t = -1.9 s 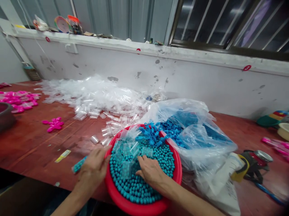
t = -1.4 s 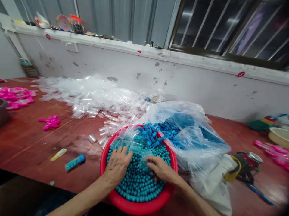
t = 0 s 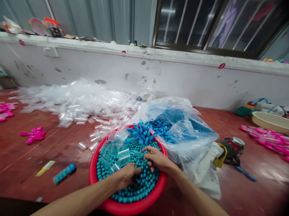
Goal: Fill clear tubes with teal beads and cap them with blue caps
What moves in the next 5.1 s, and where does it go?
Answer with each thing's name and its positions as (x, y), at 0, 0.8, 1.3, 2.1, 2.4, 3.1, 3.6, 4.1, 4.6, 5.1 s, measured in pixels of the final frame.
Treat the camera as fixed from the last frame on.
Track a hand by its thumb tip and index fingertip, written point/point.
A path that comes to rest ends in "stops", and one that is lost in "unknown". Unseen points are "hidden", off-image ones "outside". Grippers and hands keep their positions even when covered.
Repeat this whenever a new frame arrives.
clear plastic tube: (139, 168) (138, 164) (136, 165) (134, 169) (135, 167) (131, 170) (132, 170) (133, 169) (132, 171) (79, 172)
blue cap: hidden hidden (148, 137) (136, 158) (137, 157) (133, 161) (132, 162) (133, 159) (130, 162) (85, 170)
left hand: (144, 171)/(144, 170) (140, 166)/(138, 169) (137, 164)/(137, 166) (138, 164)/(138, 163) (137, 163)/(137, 158) (136, 162)/(136, 157) (135, 163)/(135, 159) (134, 164)/(135, 154) (134, 163)/(135, 158) (81, 160)/(83, 152)
right hand: (145, 158)/(141, 153) (144, 169)/(140, 165) (148, 142)/(146, 142) (140, 160)/(135, 155) (141, 160)/(136, 156) (140, 166)/(133, 166) (139, 167)/(133, 167) (131, 180)/(133, 156) (127, 181)/(130, 157) (139, 170)/(138, 165)

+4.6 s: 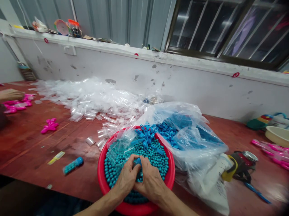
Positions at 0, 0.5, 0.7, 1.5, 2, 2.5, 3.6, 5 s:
clear plastic tube: (139, 171) (89, 165) stops
blue cap: (138, 161) (94, 163) (84, 164) stops
blue cap: hidden hidden hidden hidden hidden (154, 150) (143, 158) (141, 163)
left hand: (141, 163)/(142, 159) (92, 153)/(93, 146) (109, 158)/(112, 150) (138, 180)/(138, 178) (147, 168)/(147, 165) (143, 164)/(143, 166) (144, 164)/(141, 164) (142, 165)/(141, 157)
right hand: (134, 180)/(137, 157) (145, 171)/(144, 166) (147, 166)/(144, 166) (159, 165)/(155, 166) (154, 161)/(149, 160) (151, 159)/(149, 155) (145, 161)/(141, 158) (146, 163)/(143, 153)

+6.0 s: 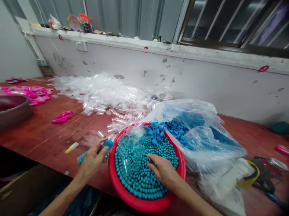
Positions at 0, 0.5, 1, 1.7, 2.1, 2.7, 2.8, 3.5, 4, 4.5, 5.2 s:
clear plastic tube: (94, 153) (92, 151) (84, 151) stops
blue cap: (93, 150) (92, 148) (87, 146) stops
clear plastic tube: (105, 151) (105, 156) (101, 155) (94, 154) stops
blue cap: (108, 144) hidden hidden (88, 155) stops
clear plastic tube: hidden hidden (139, 153) (146, 154) (150, 160) (151, 164) (150, 165) (149, 163) (148, 163) (147, 165) (146, 159)
left hand: (109, 145)/(109, 139) (102, 160)/(106, 152) (105, 146)/(107, 140) (141, 157)/(144, 155) (150, 160)/(152, 159) (153, 165)/(154, 162) (154, 164)/(153, 159) (151, 160)/(150, 156) (149, 163)/(149, 159) (153, 162)/(152, 160) (149, 152)/(148, 151)
right hand: (147, 165)/(144, 156) (142, 168)/(133, 156) (147, 167)/(145, 163) (152, 157)/(148, 151) (156, 161)/(151, 152) (160, 159)/(156, 158) (162, 159)/(159, 156) (164, 158)/(159, 153) (154, 160)/(150, 157) (153, 157)/(149, 155) (170, 158)/(163, 157)

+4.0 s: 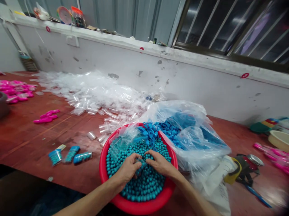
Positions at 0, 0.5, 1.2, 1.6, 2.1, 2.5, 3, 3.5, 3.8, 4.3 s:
blue cap: hidden hidden hidden hidden hidden hidden (152, 158) (147, 156) (145, 156) (141, 157)
left hand: (141, 165)/(142, 160) (146, 164)/(145, 162) (142, 154)/(141, 153) (144, 156)/(142, 156) (146, 160)/(144, 158) (146, 160)/(144, 158) (145, 159)/(143, 157) (145, 159)/(144, 154) (146, 160)/(146, 154) (144, 159)/(143, 151)
right hand: (147, 161)/(143, 158) (146, 158)/(142, 157) (162, 159)/(156, 158) (154, 159)/(149, 154) (154, 159)/(154, 162) (151, 162)/(145, 157) (153, 159)/(148, 157) (152, 157)/(147, 153) (150, 156)/(147, 159) (147, 160)/(145, 167)

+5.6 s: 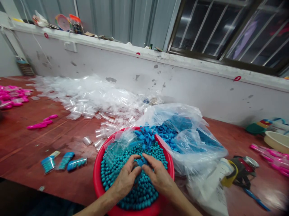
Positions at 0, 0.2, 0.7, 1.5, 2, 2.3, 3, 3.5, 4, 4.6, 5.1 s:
clear plastic tube: (139, 170) (138, 169) (135, 171) (37, 194) hidden hidden hidden hidden hidden hidden hidden
blue cap: (140, 162) (138, 161) (134, 163) (26, 205) hidden hidden hidden hidden hidden hidden hidden
clear plastic tube: hidden hidden hidden hidden (140, 160) (141, 158) (135, 171) (138, 168) (136, 176) (134, 174) (134, 169)
left hand: (141, 165)/(142, 158) (142, 166)/(142, 154) (140, 164)/(142, 159) (108, 166)/(113, 160) (131, 168)/(137, 159) (132, 165)/(136, 153) (127, 165)/(135, 162) (139, 172)/(141, 170) (145, 170)/(140, 174) (140, 166)/(137, 169) (139, 164)/(137, 165)
right hand: (142, 169)/(140, 154) (133, 189)/(139, 153) (129, 183)/(134, 152) (133, 164)/(130, 163) (145, 165)/(142, 162) (143, 161)/(143, 158) (141, 188)/(139, 188) (140, 168)/(141, 171) (146, 152)/(146, 153) (154, 160)/(152, 158) (144, 147)/(143, 146)

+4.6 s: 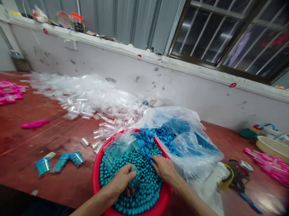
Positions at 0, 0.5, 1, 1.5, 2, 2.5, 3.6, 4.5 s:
clear plastic tube: (133, 177) (133, 172) (134, 171) (135, 172) (134, 173) (135, 173) (132, 173) (75, 156)
blue cap: hidden (145, 146) (137, 163) (140, 162) (136, 165) (136, 166) (132, 165) (77, 151)
left hand: (140, 170)/(137, 172) (138, 168)/(137, 168) (137, 168)/(137, 162) (139, 169)/(138, 161) (140, 166)/(138, 160) (139, 166)/(138, 161) (139, 168)/(139, 163) (83, 149)/(83, 139)
right hand: (153, 163)/(151, 161) (143, 150)/(142, 149) (141, 167)/(135, 161) (144, 167)/(140, 163) (143, 169)/(136, 170) (146, 165)/(146, 156) (126, 191)/(131, 155) (115, 189)/(115, 171)

